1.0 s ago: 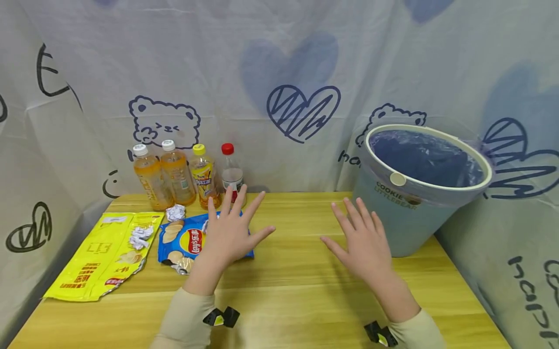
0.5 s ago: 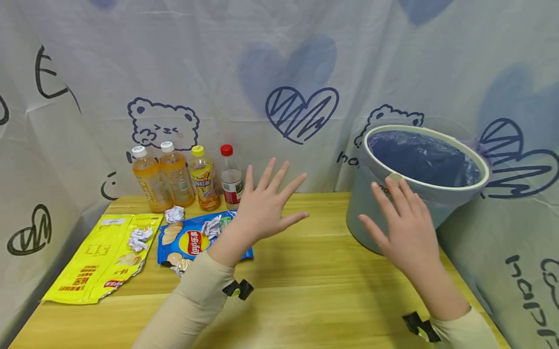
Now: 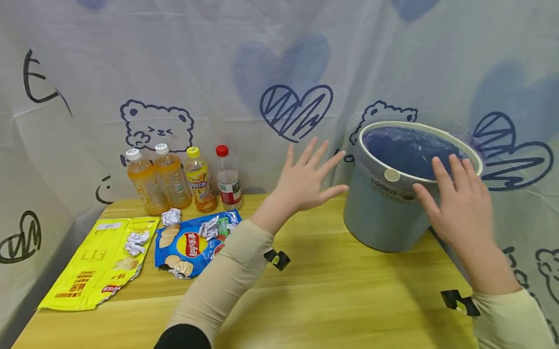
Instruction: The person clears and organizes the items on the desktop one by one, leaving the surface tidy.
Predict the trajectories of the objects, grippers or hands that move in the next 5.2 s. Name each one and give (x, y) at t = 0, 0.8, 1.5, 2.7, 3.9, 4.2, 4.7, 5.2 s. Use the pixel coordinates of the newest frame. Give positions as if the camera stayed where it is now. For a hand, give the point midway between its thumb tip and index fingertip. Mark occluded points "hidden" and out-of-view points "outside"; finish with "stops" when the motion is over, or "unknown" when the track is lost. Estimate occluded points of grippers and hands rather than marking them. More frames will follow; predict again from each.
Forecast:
blue trash bin with liner: (408, 187) (409, 188) (404, 187) (356, 190) (327, 190) stops
left hand: (340, 170) (373, 157) (366, 161) unknown
right hand: (418, 172) (456, 163) (449, 164) (403, 164) (372, 155) stops

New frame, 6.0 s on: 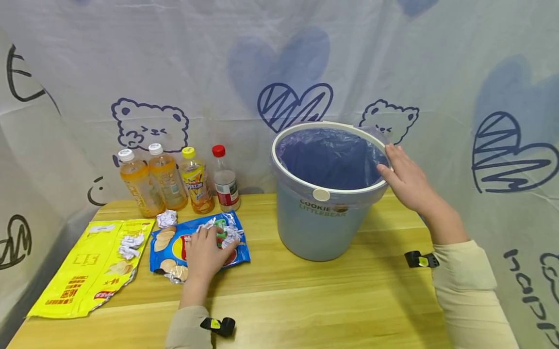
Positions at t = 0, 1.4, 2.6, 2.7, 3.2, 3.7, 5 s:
crumpled white paper ball: (231, 236) (233, 236) (234, 222) (235, 219) (238, 208) (241, 190) (256, 142)
left hand: (231, 234) (234, 237) (235, 224) (235, 222) (238, 210) (240, 194) (254, 152)

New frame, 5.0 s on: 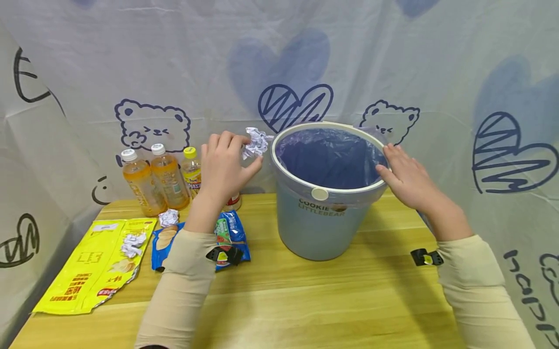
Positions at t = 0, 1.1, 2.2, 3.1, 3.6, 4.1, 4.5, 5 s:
crumpled white paper ball: (256, 142) (291, 125) (307, 126) hidden hidden hidden hidden hidden
left hand: (255, 152) (286, 136) (300, 134) (298, 133) (285, 134) (269, 141) (255, 153) (245, 174)

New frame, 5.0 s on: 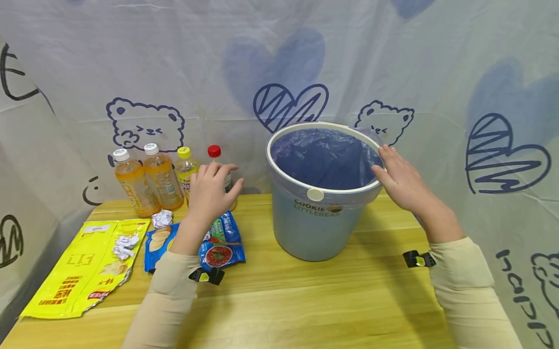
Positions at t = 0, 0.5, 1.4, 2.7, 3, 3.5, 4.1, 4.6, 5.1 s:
crumpled white paper ball: (206, 236) (206, 236) (206, 236) (202, 230) (202, 229) (204, 223) (213, 213) (222, 197) (231, 180)
left hand: (240, 175) (226, 195) (214, 215) (208, 227) (208, 226) (209, 220) (219, 210) (227, 197) (235, 182)

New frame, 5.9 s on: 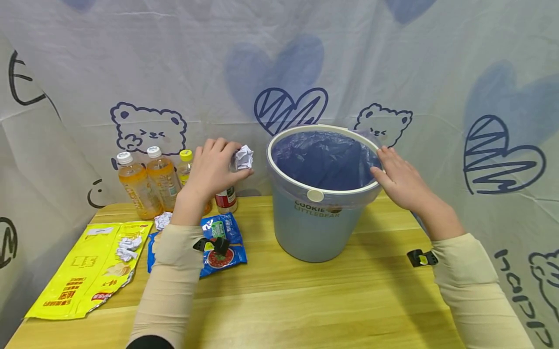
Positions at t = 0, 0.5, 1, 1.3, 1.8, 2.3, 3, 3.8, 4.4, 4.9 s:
crumpled white paper ball: (244, 157) (250, 145) (262, 138) (271, 136) (281, 137) (286, 143) hidden hidden hidden hidden
left hand: (247, 162) (253, 150) (264, 143) (272, 142) (281, 142) (286, 144) (279, 147) (255, 164) (227, 187) (202, 204)

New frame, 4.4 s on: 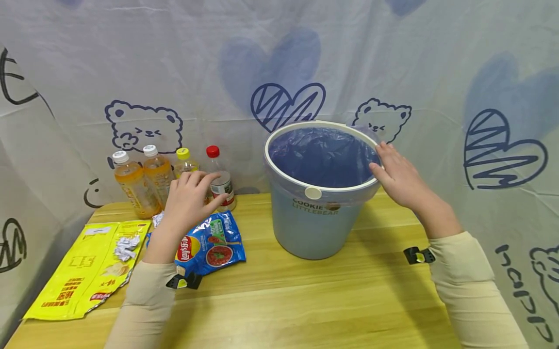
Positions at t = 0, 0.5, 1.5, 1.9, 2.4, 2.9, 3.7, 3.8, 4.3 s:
crumpled white paper ball: (126, 247) (126, 247) (126, 247) (126, 247) (123, 247) (121, 249) (122, 237) (125, 233) (142, 214)
left hand: (224, 186) (200, 203) (152, 224) (140, 234) (135, 243) (129, 245) (133, 230) (136, 227) (154, 211)

